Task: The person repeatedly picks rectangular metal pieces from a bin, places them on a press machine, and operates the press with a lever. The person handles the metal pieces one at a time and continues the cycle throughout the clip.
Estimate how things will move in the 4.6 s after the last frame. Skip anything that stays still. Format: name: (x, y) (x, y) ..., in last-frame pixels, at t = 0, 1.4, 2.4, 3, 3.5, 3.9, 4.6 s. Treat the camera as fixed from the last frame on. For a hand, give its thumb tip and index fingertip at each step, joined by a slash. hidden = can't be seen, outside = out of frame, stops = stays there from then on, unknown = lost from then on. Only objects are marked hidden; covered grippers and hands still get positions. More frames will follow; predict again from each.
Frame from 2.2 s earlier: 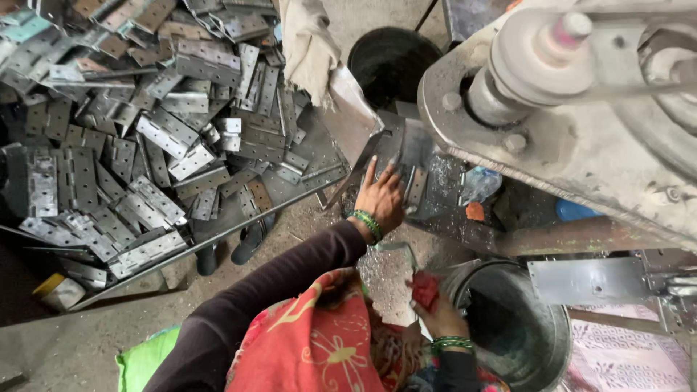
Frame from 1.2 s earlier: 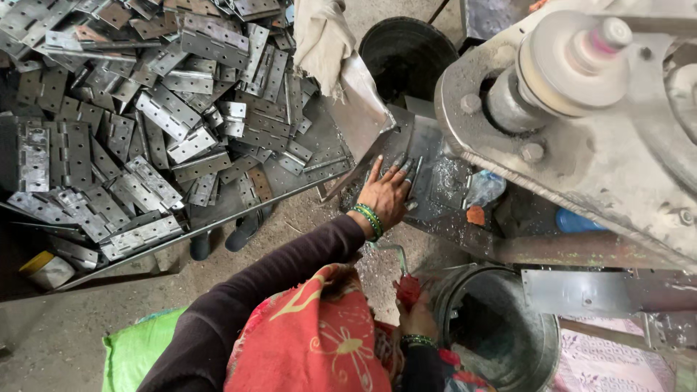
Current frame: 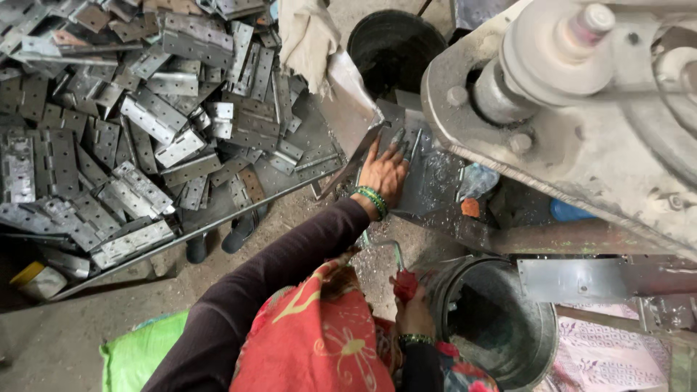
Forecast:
bent metal lever with red cloth grip: (400, 264) (400, 265) (412, 257) (414, 252) (406, 261) stops
steel hinge with holes: hidden (411, 213) (408, 179) (409, 175) (408, 174) (412, 163) (412, 153)
left hand: (396, 175)/(404, 163) (393, 213)/(405, 205) (407, 208)/(402, 177) (402, 204)/(399, 183) (396, 200)/(399, 178) (401, 192)/(402, 173) (397, 189)/(401, 172)
right hand: (398, 296)/(423, 282) (394, 296)/(415, 282) (411, 295)/(438, 271) (414, 290)/(439, 278) (403, 297)/(425, 284) stops

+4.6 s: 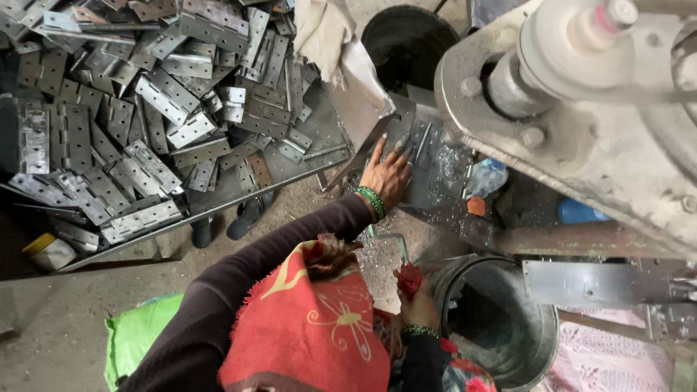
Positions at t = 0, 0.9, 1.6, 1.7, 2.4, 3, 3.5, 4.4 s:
steel hinge with holes: (420, 146) (422, 143) (424, 110) hidden hidden hidden hidden hidden
left hand: (403, 181)/(408, 166) (409, 183)/(409, 167) (412, 182)/(415, 160) (413, 184)/(412, 159) (280, 141)/(282, 121) (270, 136)/(277, 127) (270, 139)/(272, 131) (403, 204)/(403, 175)
right hand: (398, 293)/(423, 276) (417, 295)/(439, 283) (409, 295)/(431, 282) (401, 293)/(423, 281) (395, 288)/(415, 278) (395, 291)/(414, 278) (395, 289)/(412, 278) (393, 289)/(417, 272)

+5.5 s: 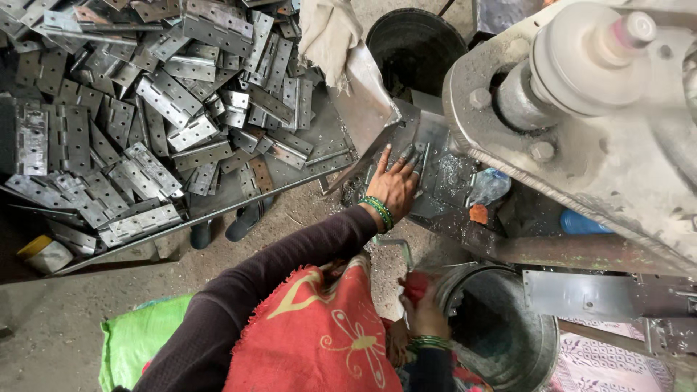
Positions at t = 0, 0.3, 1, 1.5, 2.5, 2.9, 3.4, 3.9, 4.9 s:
steel hinge with holes: (423, 166) (422, 164) (425, 150) (429, 140) hidden hidden hidden hidden hidden
steel hinge with holes: hidden hidden hidden hidden hidden (419, 192) (419, 175) (419, 174) (422, 166)
left hand: (408, 189)/(412, 177) (407, 186)/(413, 171) (410, 170)/(417, 155) (420, 164)/(424, 141) (429, 202)/(426, 184) (413, 213)/(414, 188) (408, 198)/(410, 179) (407, 196)/(410, 180) (404, 202)/(407, 183)

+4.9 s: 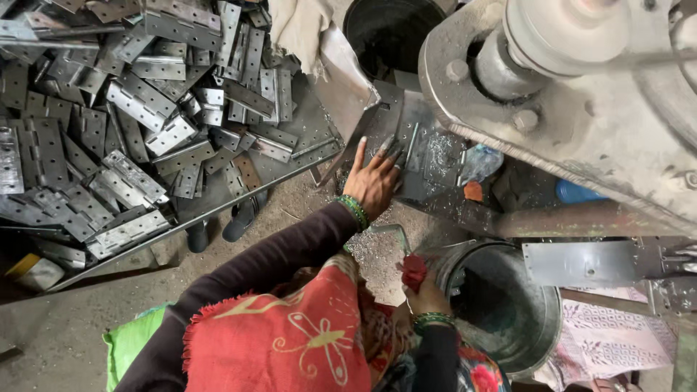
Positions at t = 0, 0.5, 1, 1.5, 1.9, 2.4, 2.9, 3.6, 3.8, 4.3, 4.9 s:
steel hinge with holes: (411, 146) (412, 134) (416, 121) (415, 82) hidden hidden hidden hidden hidden hidden hidden
left hand: (395, 184)/(397, 165) (396, 177)/(396, 162) (399, 170)/(400, 155) (410, 162)/(410, 135) (333, 190)/(350, 174) (266, 148)/(281, 130) (272, 151)/(280, 136) (275, 141)/(291, 125) (271, 141)/(290, 123) (284, 139)/(288, 136) (389, 159)/(382, 143)
right hand: (405, 287)/(427, 270) (398, 285)/(422, 272) (402, 287)/(426, 271) (411, 286)/(433, 269) (396, 279)/(416, 261) (396, 279)/(416, 267) (396, 281)/(415, 269) stops

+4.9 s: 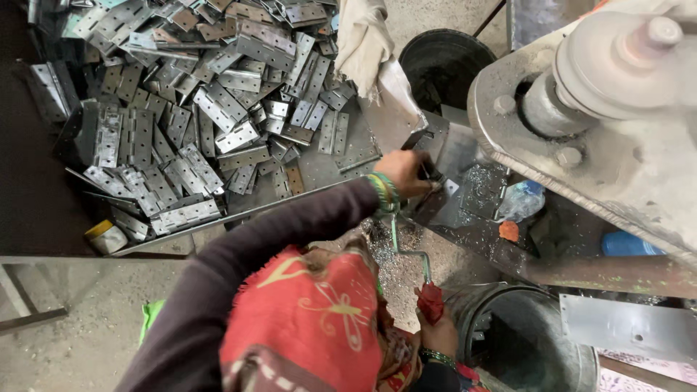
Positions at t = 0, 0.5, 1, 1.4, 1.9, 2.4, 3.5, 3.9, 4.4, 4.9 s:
steel hinge with holes: (436, 183) (440, 198) (448, 181) (445, 187) (445, 184) (450, 174) (454, 164) (455, 163) (457, 154) hidden
left hand: (428, 185)/(423, 169) (430, 221)/(431, 189) (438, 206)/(441, 178) (432, 215)/(432, 193) (431, 209)/(435, 191) (437, 196)/(442, 184) (434, 188)/(444, 170) (432, 184)/(444, 167) (439, 174)/(447, 161) (415, 229)/(427, 212)
right hand: (418, 311)/(434, 304) (419, 311)/(439, 303) (425, 309)/(451, 300) (435, 310)/(463, 318) (422, 307)/(448, 310) (421, 308)/(454, 305) (427, 314)/(459, 302) (432, 318)/(459, 311) (421, 316)/(445, 307) (418, 309)/(440, 302)

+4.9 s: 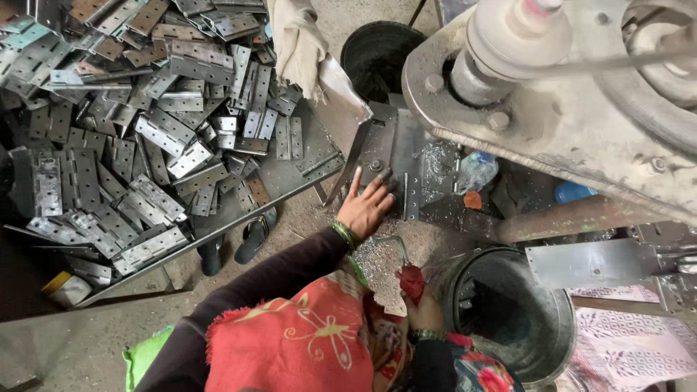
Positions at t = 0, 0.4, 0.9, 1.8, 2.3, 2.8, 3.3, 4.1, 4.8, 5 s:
bent metal lever with red cloth grip: (404, 257) (406, 255) (406, 254) (416, 249) (412, 256) (408, 258) (407, 257) stops
steel hinge with holes: (406, 196) (415, 164) (395, 171) (404, 169) (404, 167) (407, 158) (408, 146) (409, 136) hidden hidden
left hand: (385, 214)/(393, 196) (413, 175)/(411, 166) (407, 202)/(405, 171) (392, 192)/(396, 176) (392, 192)/(396, 176) (397, 189)/(398, 173) (395, 177)/(399, 163) (397, 181)/(403, 165) (342, 188)/(343, 170) (314, 174)/(311, 151)
right hand: (403, 290)/(423, 279) (404, 293)/(420, 283) (404, 292)/(420, 280) (423, 292)/(446, 285) (414, 292)/(434, 282) (409, 292)/(430, 286) (411, 298)/(432, 285) (408, 294)/(428, 282) stops

